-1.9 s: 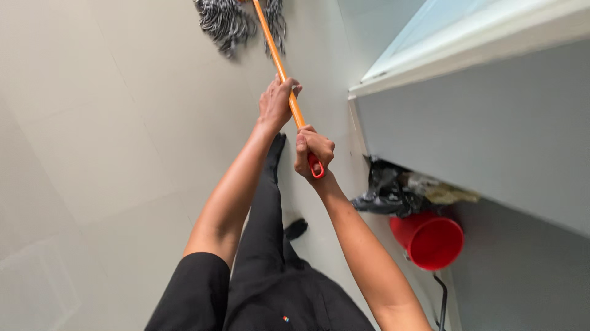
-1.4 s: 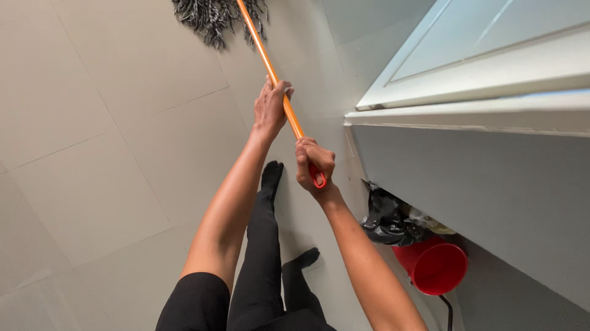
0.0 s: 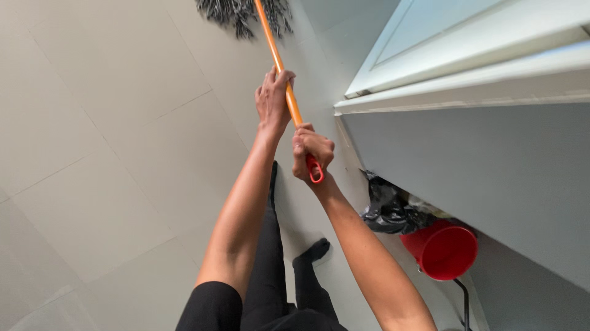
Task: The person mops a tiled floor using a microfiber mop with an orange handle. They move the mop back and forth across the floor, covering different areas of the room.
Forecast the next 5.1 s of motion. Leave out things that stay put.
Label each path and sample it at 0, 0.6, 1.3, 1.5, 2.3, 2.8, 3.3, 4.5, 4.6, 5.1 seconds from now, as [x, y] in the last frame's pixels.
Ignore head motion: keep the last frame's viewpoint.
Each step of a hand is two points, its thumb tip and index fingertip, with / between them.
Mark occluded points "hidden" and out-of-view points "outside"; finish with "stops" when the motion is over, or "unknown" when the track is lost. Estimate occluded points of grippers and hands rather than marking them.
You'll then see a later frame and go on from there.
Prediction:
orange-handled string mop: [275, 52] [278, 99] [290, 102] [281, 66] [176, 64] [154, 66] outside outside outside outside
left hand: [289, 84]/[290, 80] [295, 128]/[295, 126] [304, 136]/[305, 132] [300, 104]/[299, 97] [212, 96]/[211, 92] [204, 90]/[197, 91] [173, 36]/[175, 41] [201, 61]/[198, 53] [182, 56]/[186, 54] [185, 31]/[182, 57]
right hand: [299, 137]/[305, 155] [300, 195]/[307, 215] [297, 195]/[300, 213] [288, 153]/[291, 167] [170, 125]/[172, 135] [170, 131]/[177, 151] [106, 91]/[126, 113] [179, 13]/[185, 32] [165, 27]/[174, 44] [168, 47]/[178, 42]

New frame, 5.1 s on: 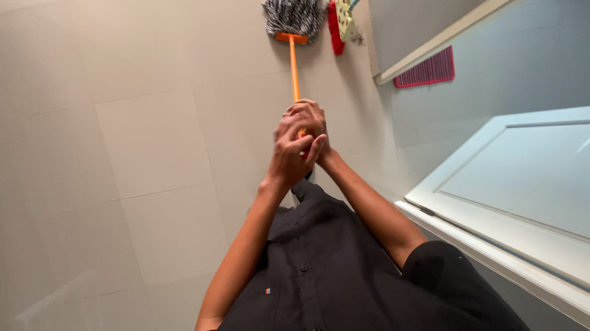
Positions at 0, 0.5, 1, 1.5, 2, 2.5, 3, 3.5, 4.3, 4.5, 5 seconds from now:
orange-handled string mop: [295, 76] [307, 88] [312, 105] [302, 56] [299, 26] [304, 84] [304, 94] [293, 41] [287, 66] [294, 87] [290, 105]
left hand: [325, 137]/[310, 148] [337, 138]/[326, 159] [342, 166]/[334, 185] [332, 133]/[322, 153] [339, 98]/[330, 119] [353, 148]/[344, 169] [344, 164]/[336, 183] [324, 105]/[316, 127] [328, 136]/[323, 157] [334, 143]/[328, 166] [324, 167]/[317, 188]
right hand: [286, 121]/[294, 118] [298, 119]/[307, 121] [300, 125]/[310, 130] [292, 90]/[301, 97] [290, 70]/[299, 68] [297, 113]/[310, 118] [293, 118]/[305, 125] [282, 73]/[295, 81] [282, 108]/[292, 103] [284, 120]/[296, 117] [285, 128]/[297, 130]

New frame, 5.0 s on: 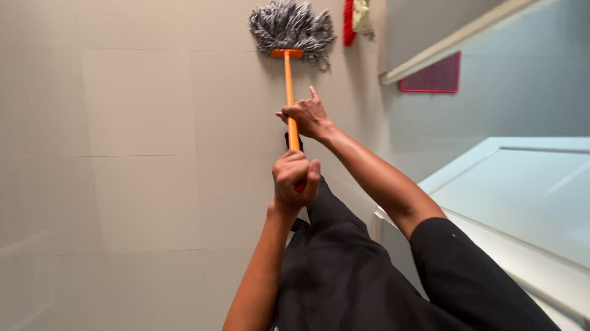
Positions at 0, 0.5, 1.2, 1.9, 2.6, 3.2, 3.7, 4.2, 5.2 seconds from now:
orange-handled string mop: [289, 89] [288, 33] [281, 36] [279, 87] [289, 12] [277, 10] [266, 57] [259, 119] [273, 30]
left hand: [315, 159]/[304, 180] [320, 108]/[304, 128] [322, 115]/[310, 140] [314, 135]/[304, 158] [327, 77]/[309, 97] [312, 67]/[302, 86] [319, 149]/[299, 154] [273, 161]/[258, 120] [286, 69]/[275, 66]
right hand: [279, 114]/[291, 118] [282, 68]/[296, 73] [274, 73]/[284, 75] [278, 102]/[285, 107] [283, 42]/[291, 43] [275, 59]/[282, 63] [282, 123]/[281, 127] [261, 171]/[268, 185] [260, 88]/[265, 106]

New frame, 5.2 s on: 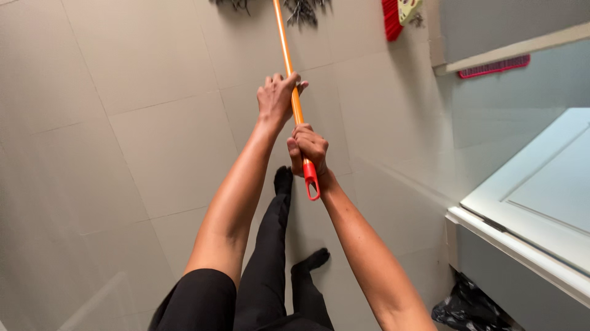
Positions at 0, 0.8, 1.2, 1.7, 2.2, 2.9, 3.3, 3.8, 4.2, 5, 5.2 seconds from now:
orange-handled string mop: [287, 55] [267, 117] [273, 161] [259, 108] [244, 47] [243, 153] [242, 174] [233, 101] [224, 49] [217, 148] [216, 184]
left hand: [307, 84]/[294, 83] [301, 130]/[293, 132] [300, 157]/[294, 157] [291, 123]/[284, 110] [270, 81]/[276, 77] [283, 151]/[288, 148] [278, 175]/[282, 173] [265, 129]/[269, 128] [254, 80]/[257, 79] [261, 149]/[262, 147] [260, 178]/[261, 174]
right hand: [291, 136]/[300, 152] [277, 217]/[292, 222] [297, 272]/[311, 283] [298, 220]/[306, 230] [269, 154]/[276, 165] [281, 249]/[290, 260] [274, 289]/[283, 293] [264, 217]/[274, 227] [250, 141]/[258, 152] [239, 247]/[249, 259] [242, 277]/[250, 287]

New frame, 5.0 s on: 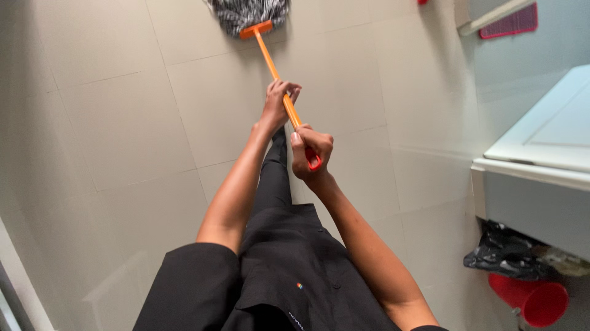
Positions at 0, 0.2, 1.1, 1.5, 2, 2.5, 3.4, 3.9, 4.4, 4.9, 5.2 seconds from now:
orange-handled string mop: [270, 63] [268, 96] [262, 9] [256, 17] [263, 85] [266, 77] [255, 18] [256, 57] [252, 107] [225, 45] outside
left hand: [297, 91]/[297, 90] [297, 115]/[297, 114] [277, 59]/[282, 57] [282, 74]/[283, 71] [289, 106]/[288, 105] [290, 106]/[292, 104] [280, 69]/[279, 60] [289, 85]/[284, 79] [284, 123]/[283, 120] [259, 84]/[260, 84] [249, 42]/[248, 45]
right hand: [297, 134]/[304, 150] [299, 162]/[305, 177] [294, 82]/[299, 94] [288, 104]/[292, 117] [285, 145]/[293, 157] [288, 156]/[291, 165] [271, 123]/[278, 133] [279, 132]/[285, 144] [278, 171]/[283, 184] [246, 119]/[253, 133] [229, 63]/[238, 77]

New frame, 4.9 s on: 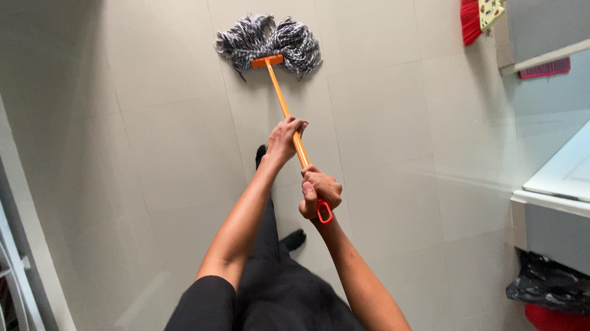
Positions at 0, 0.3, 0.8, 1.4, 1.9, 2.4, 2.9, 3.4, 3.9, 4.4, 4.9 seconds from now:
orange-handled string mop: [280, 97] [274, 44] [275, 38] [266, 126] [263, 115] [250, 54] [247, 60] [256, 128] [246, 141] [242, 76] [245, 50]
left hand: [303, 127]/[304, 126] [294, 85]/[293, 87] [297, 78]/[292, 80] [295, 141]/[292, 143] [289, 135]/[285, 139] [274, 91]/[270, 94] [274, 98]/[270, 99] [281, 142]/[277, 142] [276, 159]/[272, 162] [270, 112]/[267, 113] [270, 87]/[268, 89]
right hand: [310, 182]/[313, 194] [291, 121]/[298, 134] [293, 117]/[298, 129] [297, 198]/[304, 211] [292, 208]/[298, 219] [274, 130]/[283, 141] [271, 144]/[275, 155] [288, 204]/[294, 217] [281, 240]/[288, 249] [275, 160]/[284, 173] [274, 131]/[280, 142]

